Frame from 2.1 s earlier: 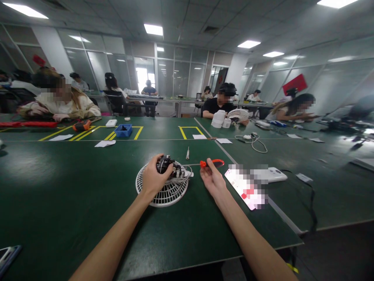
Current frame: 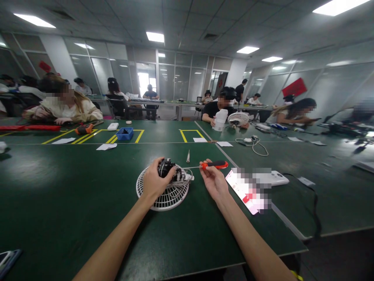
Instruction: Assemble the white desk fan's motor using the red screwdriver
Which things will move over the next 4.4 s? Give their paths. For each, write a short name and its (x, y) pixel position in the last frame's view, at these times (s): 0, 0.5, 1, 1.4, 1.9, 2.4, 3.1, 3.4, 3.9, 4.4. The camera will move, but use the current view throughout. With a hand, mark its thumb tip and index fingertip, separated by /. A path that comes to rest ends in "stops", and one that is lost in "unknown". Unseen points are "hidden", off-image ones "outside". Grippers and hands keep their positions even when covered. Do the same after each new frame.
right hand: (204, 165)/(211, 162) (202, 164)/(208, 164) (202, 162)/(206, 164) (203, 164)/(208, 163) (202, 162)/(204, 167) (201, 164)/(205, 166) stops

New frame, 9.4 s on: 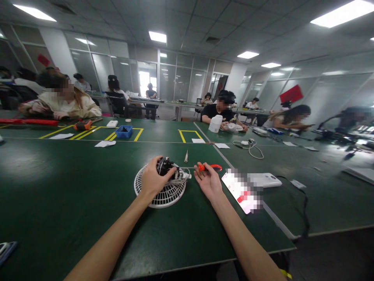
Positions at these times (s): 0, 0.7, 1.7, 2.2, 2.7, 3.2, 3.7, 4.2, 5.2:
right hand: (202, 164)/(205, 165) (201, 166)/(206, 163) (200, 166)/(205, 164) (203, 170)/(207, 162) (203, 174)/(207, 159) (205, 165)/(207, 160) (205, 159)/(206, 161) (202, 162)/(205, 163) (200, 165)/(203, 167)

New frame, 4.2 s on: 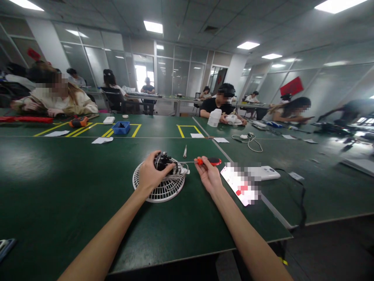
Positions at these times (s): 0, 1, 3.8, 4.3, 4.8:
white fan grille with black motor: (160, 176) (160, 176) hidden hidden (42, 182)
red and black screwdriver: (202, 161) (207, 165) (197, 172) (197, 171) (196, 168)
right hand: (201, 155)/(203, 157) (199, 159)/(202, 161) (193, 172)/(194, 161) (193, 172)/(193, 160) (192, 167)/(194, 157)

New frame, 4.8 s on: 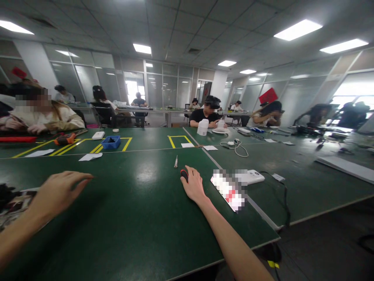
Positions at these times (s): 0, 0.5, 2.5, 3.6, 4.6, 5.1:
white fan grille with black motor: (16, 206) (16, 206) hidden (155, 185) stops
red and black screwdriver: (186, 178) hidden (190, 185) stops
left hand: (107, 176)/(103, 180) (176, 193)/(173, 183) unknown
right hand: (183, 177)/(185, 167) (178, 172)/(175, 167) (158, 191)/(165, 179) (171, 178)/(168, 165) (161, 188)/(158, 188) (158, 191)/(154, 188)

